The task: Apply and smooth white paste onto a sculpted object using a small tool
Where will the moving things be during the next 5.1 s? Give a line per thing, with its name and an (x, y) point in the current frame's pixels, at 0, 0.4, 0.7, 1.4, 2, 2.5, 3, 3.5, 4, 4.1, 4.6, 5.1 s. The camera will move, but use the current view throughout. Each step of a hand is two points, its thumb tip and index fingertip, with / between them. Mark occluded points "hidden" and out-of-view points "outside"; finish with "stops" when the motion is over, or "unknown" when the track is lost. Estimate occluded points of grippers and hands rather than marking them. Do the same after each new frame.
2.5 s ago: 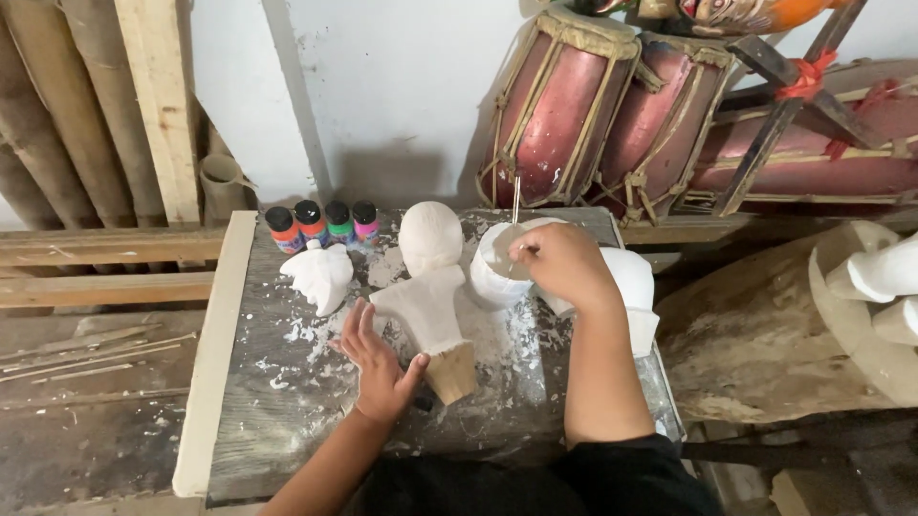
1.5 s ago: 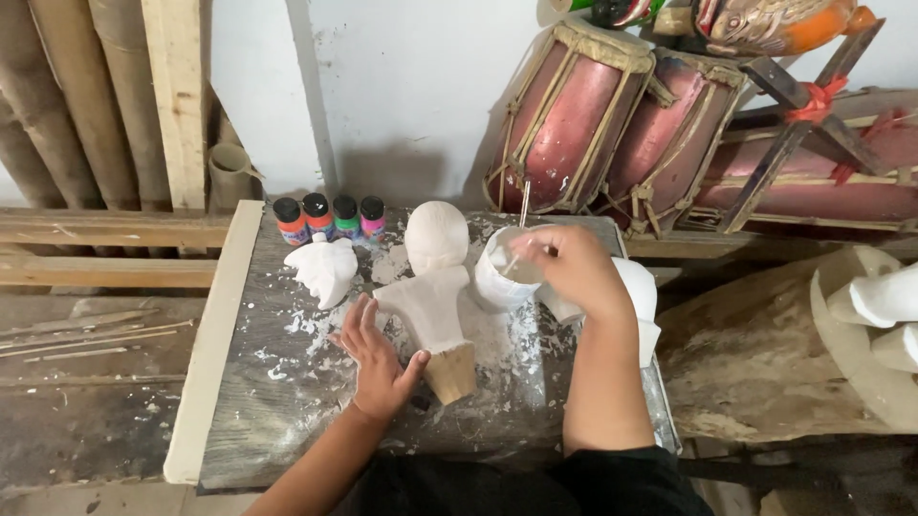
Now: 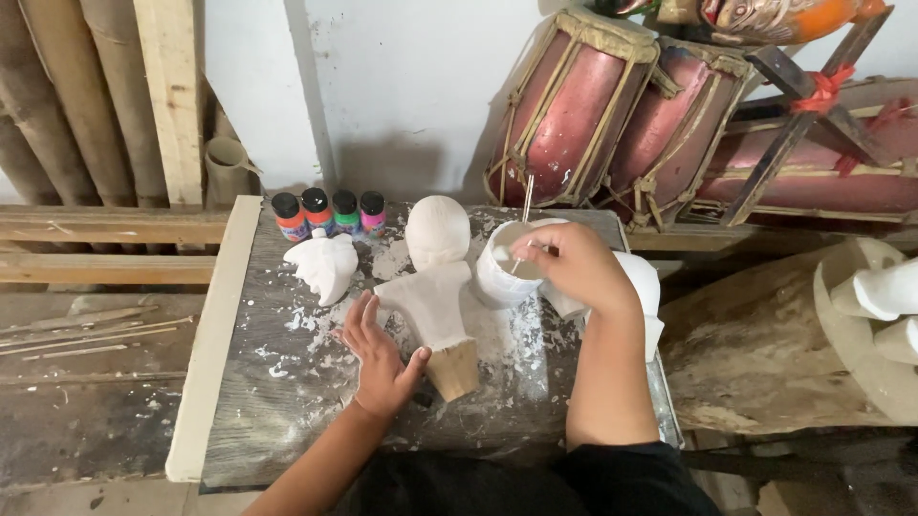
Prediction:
thin white applicator stick: (521, 259) (521, 246) (517, 243) (533, 245) (527, 246) (518, 261) (517, 263) (513, 260) (520, 248) (519, 240) (513, 255) (514, 259)
right hand: (521, 248)/(506, 249) (528, 236)/(520, 234) (528, 232)/(515, 231) (533, 241)/(529, 246) (529, 240)/(523, 246) (524, 251)/(510, 248) (520, 255)/(513, 251) (516, 253)/(507, 246) (520, 244)/(511, 235) (522, 237)/(515, 228) (518, 242)/(508, 238) (509, 255)/(504, 247)

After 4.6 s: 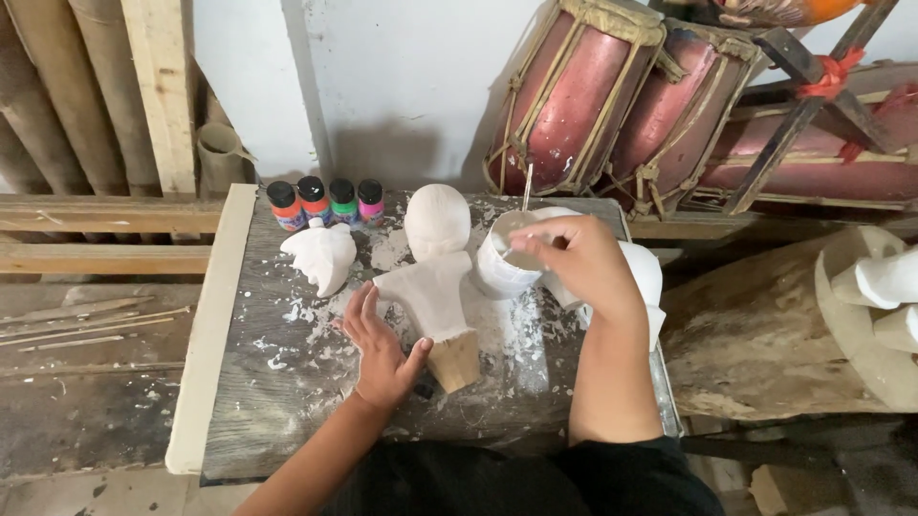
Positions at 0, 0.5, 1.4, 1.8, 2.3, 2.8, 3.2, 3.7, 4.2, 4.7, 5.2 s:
thin white applicator stick: (516, 247) (517, 251) (572, 234) (491, 321) (473, 315) (478, 318) (482, 317) (491, 316) (522, 316) (491, 311) (491, 316)
left hand: (435, 337)/(378, 287) (435, 339)/(379, 289) (425, 339)/(377, 289) (402, 333)/(381, 287) (396, 335)/(381, 285) (398, 334)/(382, 286) stops
right hand: (522, 233)/(511, 229) (512, 247)/(507, 239) (647, 213)/(622, 208) (540, 297)/(535, 289) (505, 296)/(504, 292) (511, 296)/(511, 293) (514, 295)/(515, 295) (522, 293)/(523, 305) (568, 297)/(565, 304) (513, 292)/(518, 295) (509, 299)/(516, 299)

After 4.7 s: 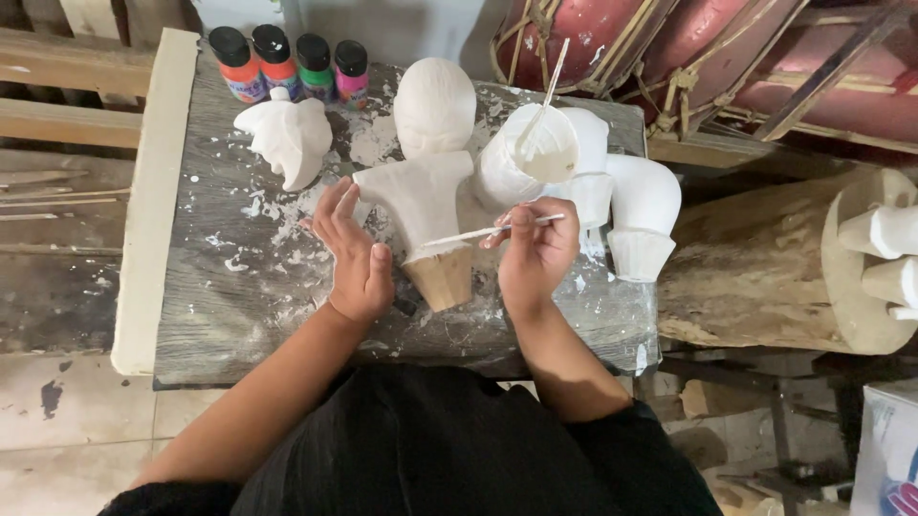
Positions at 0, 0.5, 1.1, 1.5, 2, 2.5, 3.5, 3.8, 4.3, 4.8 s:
thin white applicator stick: (492, 229) (490, 235) (510, 226) (503, 227) (522, 215) (519, 212) (482, 232) (521, 219) (512, 226) (514, 225)
right hand: (522, 210)/(526, 213) (515, 218)/(522, 218) (539, 207)/(541, 210) (531, 199)/(534, 206) (547, 182)/(551, 192) (548, 179)/(547, 188) (505, 207)/(509, 213) (554, 194)/(553, 202) (542, 200)/(541, 209) (552, 200)/(551, 207)

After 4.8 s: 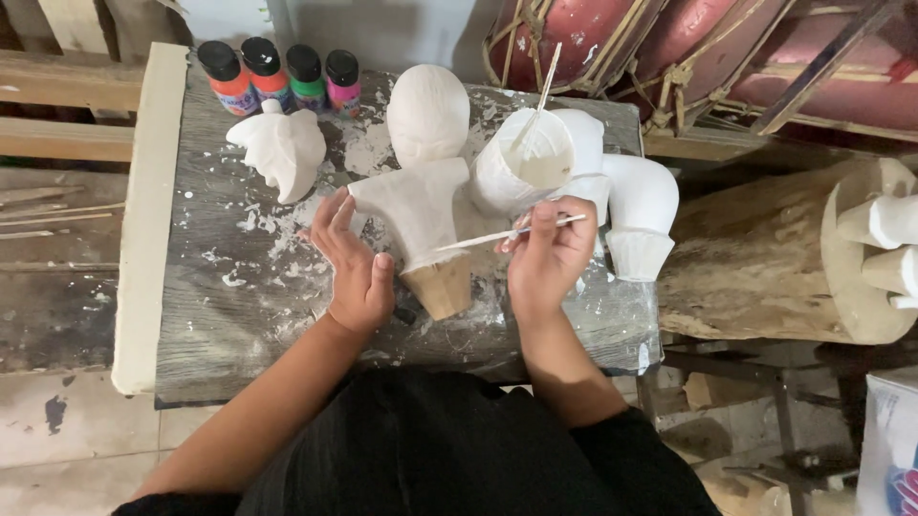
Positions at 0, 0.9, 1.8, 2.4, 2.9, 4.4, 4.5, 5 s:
thin white applicator stick: (509, 234) (523, 220) (529, 140) (574, 127) (535, 164) (608, 153) (616, 157) (485, 196)
right hand: (547, 207)/(546, 214) (563, 196)/(562, 203) (516, 150)/(514, 142) (600, 114)/(591, 102) (522, 169)/(518, 164) (679, 142)/(672, 141) (695, 151)/(679, 148) (504, 203)/(517, 197)

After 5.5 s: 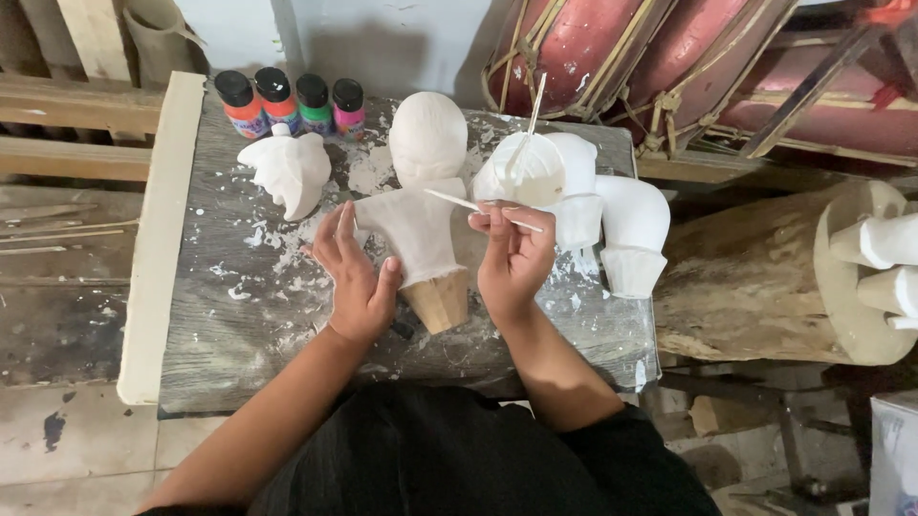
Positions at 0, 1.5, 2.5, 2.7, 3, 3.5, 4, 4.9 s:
thin white applicator stick: (483, 209) (512, 251) (474, 287) (478, 289) (484, 284) (557, 216) (507, 203) (514, 201)
white torso sculpture with wooden base: (423, 247) (423, 247) (418, 257) (424, 259) stops
left hand: (397, 256)/(350, 205) (391, 259)/(347, 206) (346, 250)/(346, 212) (352, 248)/(353, 216) (357, 248)/(354, 220) (364, 251)/(343, 219) stops
right hand: (499, 215)/(505, 214) (550, 247)/(552, 249) (513, 277)/(512, 276) (516, 278)/(513, 275) (523, 275)/(521, 276) (569, 228)/(597, 223) (505, 197)/(523, 193) (510, 196)/(531, 176)

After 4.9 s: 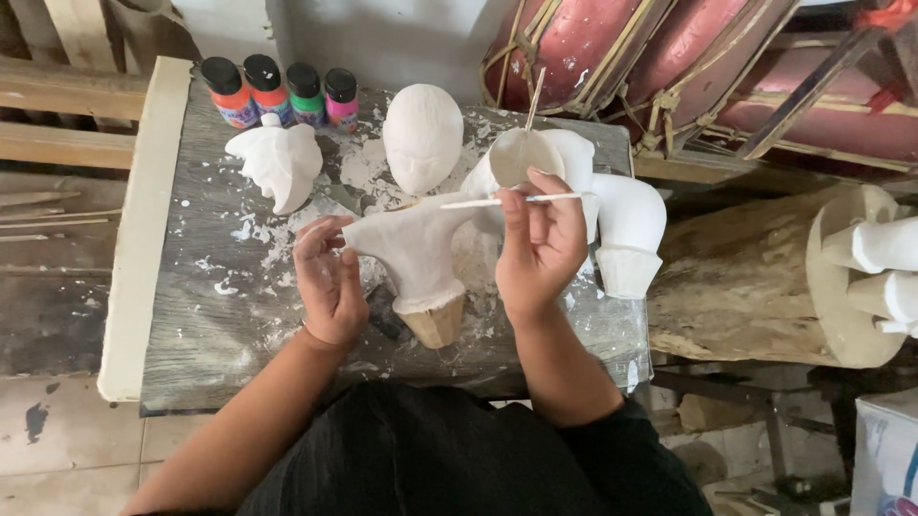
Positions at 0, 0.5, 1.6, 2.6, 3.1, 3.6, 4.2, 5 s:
thin white applicator stick: (511, 201) (481, 160) (516, 154) (483, 176) (492, 174) (517, 168) (527, 166) (551, 138)
right hand: (507, 196)/(529, 175) (477, 152)/(489, 121) (512, 137)/(536, 129) (472, 168)/(498, 162) (484, 164)/(506, 165) (510, 154)/(529, 157) (522, 152)/(548, 157) (536, 139)/(541, 138)

